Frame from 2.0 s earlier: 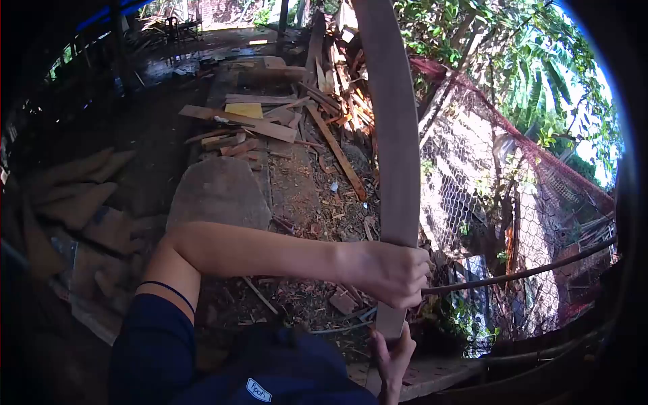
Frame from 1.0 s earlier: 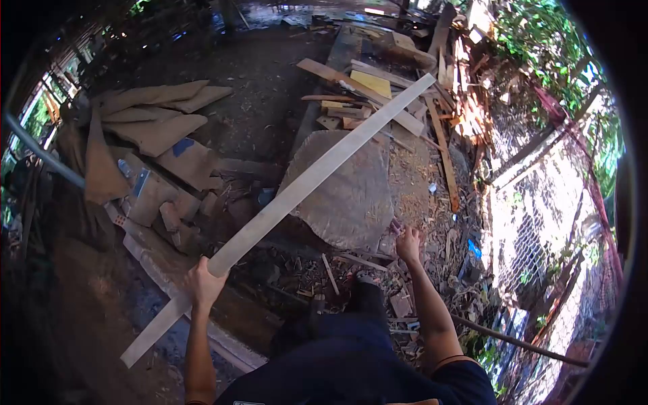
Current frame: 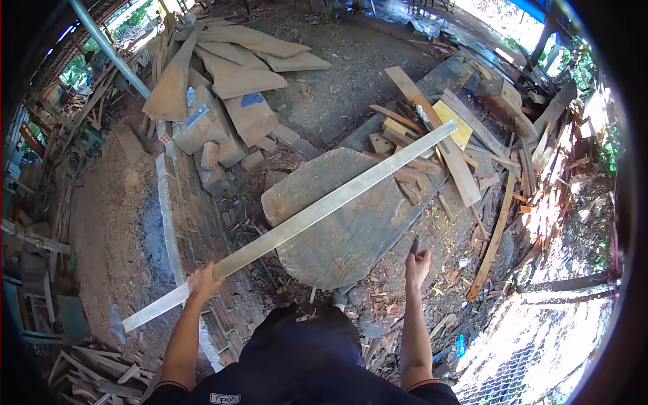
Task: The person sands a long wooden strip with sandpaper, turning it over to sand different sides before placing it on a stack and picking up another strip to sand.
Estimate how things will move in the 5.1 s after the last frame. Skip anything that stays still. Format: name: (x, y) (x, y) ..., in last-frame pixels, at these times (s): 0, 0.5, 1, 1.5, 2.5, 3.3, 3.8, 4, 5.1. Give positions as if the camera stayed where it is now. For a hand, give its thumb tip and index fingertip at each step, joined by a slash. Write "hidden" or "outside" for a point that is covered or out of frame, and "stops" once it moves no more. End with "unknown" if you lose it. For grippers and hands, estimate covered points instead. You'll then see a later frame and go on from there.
long pale wooden strip: (302, 220) (285, 235) (276, 232) (328, 222) (352, 215) (342, 220) (354, 218) (358, 215) (351, 219)
folded sandpaper: (416, 245) (309, 217) (328, 195) (362, 187) (259, 263) (314, 228) (331, 224) (255, 265) (267, 255)
left hand: (223, 280)/(213, 269) (213, 272)/(206, 266) (275, 249)/(270, 222) (176, 268)/(179, 269) (222, 263)/(247, 264) (221, 265)/(246, 264) (211, 268)/(236, 268) (210, 265)/(235, 266) (204, 263)/(230, 265)
right hand: (409, 254)/(413, 253) (324, 225)/(317, 215) (338, 202)/(335, 195) (367, 202)/(366, 191) (275, 277)/(265, 263) (312, 248)/(306, 236) (333, 242)/(328, 229) (278, 277)/(265, 266) (284, 271)/(273, 262)

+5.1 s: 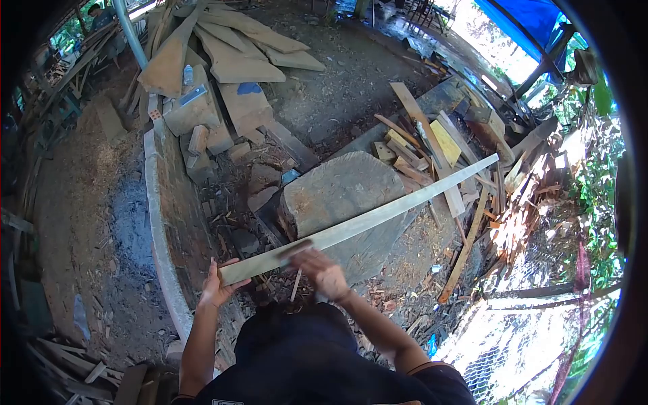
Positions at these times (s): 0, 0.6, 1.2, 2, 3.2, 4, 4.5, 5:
long pale wooden strip: (370, 219) (362, 224) (355, 229) (352, 228) (332, 223) (314, 228) (304, 237) (297, 240)
folded sandpaper: (296, 250) (356, 220) (365, 217) (306, 242) (367, 210) (309, 227) (296, 240) (302, 237)
right hand: (310, 267)/(300, 257) (356, 236)/(352, 226) (357, 233)/(353, 222) (314, 255)/(309, 243) (358, 226)/(356, 213) (320, 246)/(312, 230) (314, 251)/(304, 242) (313, 250)/(303, 239)

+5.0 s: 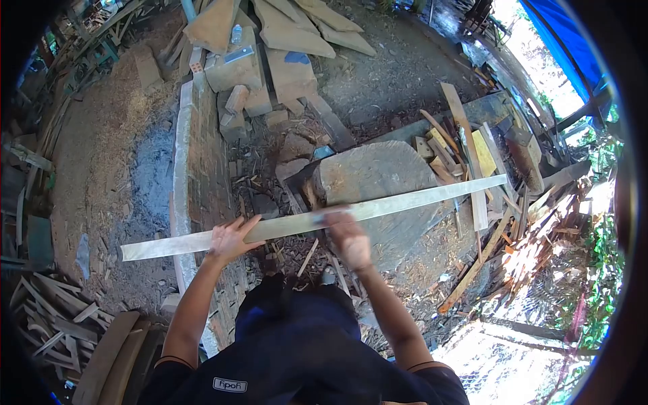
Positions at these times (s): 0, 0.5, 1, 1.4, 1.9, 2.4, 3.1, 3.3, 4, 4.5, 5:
long pale wooden strip: (324, 217) (318, 218) (312, 223) (312, 221) (312, 223) (315, 226) (316, 227) (308, 226) (301, 229) (293, 238) (290, 237)
folded sandpaper: (330, 215) (336, 212) (334, 216) (337, 211) (340, 210) (346, 208) (390, 196) (388, 196) (391, 190) (384, 193) (387, 195)
left hand: (261, 246)/(257, 215) (292, 239)/(303, 220) (272, 246)/(280, 224) (289, 241)/(300, 219) (295, 240)/(306, 217) (295, 244)/(308, 221) (280, 251)/(297, 229) (261, 254)/(276, 232) (291, 242)/(314, 218) (261, 259)/(283, 235) (255, 259)/(278, 234)
right hand: (339, 229)/(331, 216) (346, 225)/(342, 213) (343, 233)/(336, 217) (342, 228)/(340, 214) (351, 225)/(345, 211) (353, 224)/(350, 209) (386, 214)/(383, 201) (384, 214)/(384, 201) (384, 206)/(383, 193) stops

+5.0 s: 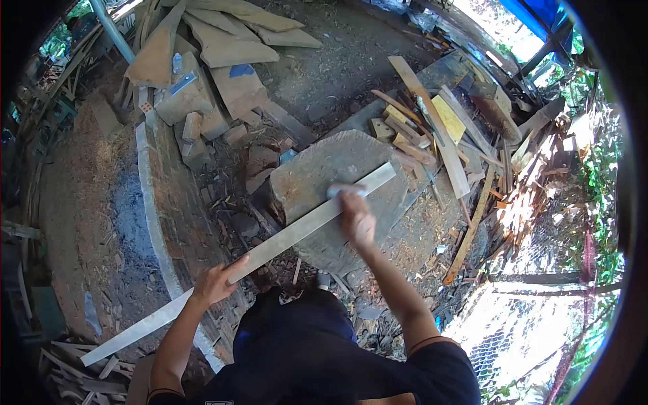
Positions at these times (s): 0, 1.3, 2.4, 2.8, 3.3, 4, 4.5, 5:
long pale wooden strip: (259, 255) (257, 255) (252, 256) (255, 252) (259, 249) (265, 244) stops
folded sandpaper: (346, 190) (386, 169) (302, 219) (291, 225) (288, 225) (369, 176) (372, 173) (353, 180)
left hand: (233, 283)/(246, 256) (231, 285)/(243, 257) (229, 282)/(223, 259) (232, 275)/(228, 254) (236, 274)/(232, 253) (236, 272)/(232, 251) (219, 279)/(219, 252) (237, 272)/(238, 243)
right hand: (350, 204)/(346, 191) (379, 184)/(375, 172) (318, 230)/(310, 222) (307, 238)/(298, 227) (303, 239)/(292, 229) (361, 193)/(356, 183) (366, 188)/(361, 177) (346, 202)/(342, 192)

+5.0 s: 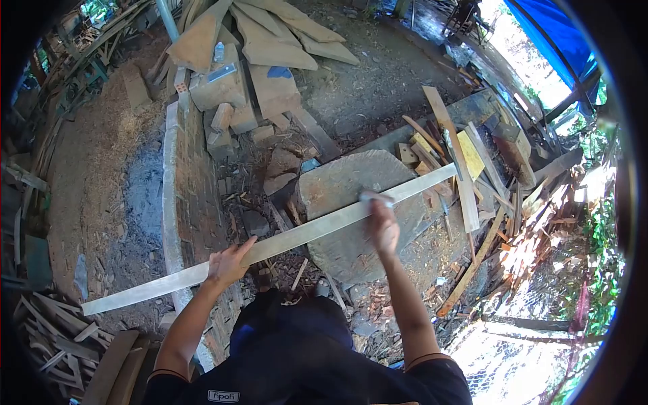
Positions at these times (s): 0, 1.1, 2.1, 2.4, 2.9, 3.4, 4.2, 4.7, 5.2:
long pale wooden strip: (281, 242) (296, 237) (316, 234) (333, 228) (331, 227) (326, 230) (342, 225) (352, 231) (326, 229)
folded sandpaper: (377, 197) (371, 197) (385, 199) (297, 236) (301, 231) (273, 242) (290, 232) (391, 216) (253, 237)
left hand: (248, 264)/(255, 237) (254, 262)/(252, 240) (254, 262)/(253, 235) (253, 261)/(254, 237) (257, 257)/(254, 235) (232, 264)/(228, 242) (196, 266)/(196, 238) (239, 266)/(234, 271) (194, 235)/(209, 237)
right hand: (366, 217)/(364, 206) (365, 210)/(363, 204) (377, 208)/(376, 202) (313, 250)/(304, 236) (309, 244)/(306, 231) (288, 255)/(276, 246) (298, 250)/(288, 239) (391, 228)/(391, 217) (266, 255)/(253, 246)

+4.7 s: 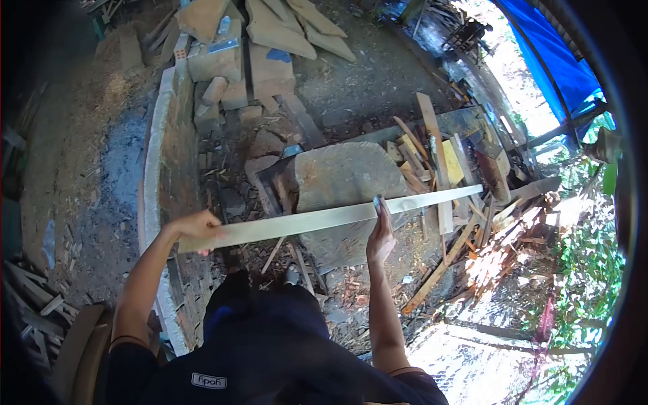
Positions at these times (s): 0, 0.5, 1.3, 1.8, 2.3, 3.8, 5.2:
long pale wooden strip: (342, 215) (317, 210) (355, 210) (340, 214) (331, 217) (305, 212) (309, 199)
folded sandpaper: (380, 205) (243, 209) (276, 215) (240, 217) (365, 207) (289, 211) (313, 199)
left hand: (226, 238)/(218, 244) (180, 202)/(194, 207) (259, 229)/(254, 207) (236, 239)/(242, 198) (208, 231)/(219, 209) (236, 222)/(253, 199) (271, 211)/(284, 184)
right hand: (379, 216)/(380, 206) (255, 229)/(243, 218) (290, 232)/(283, 220) (250, 237)/(241, 224) (351, 219)/(348, 210) (298, 227)/(295, 216) (320, 213)/(319, 203)

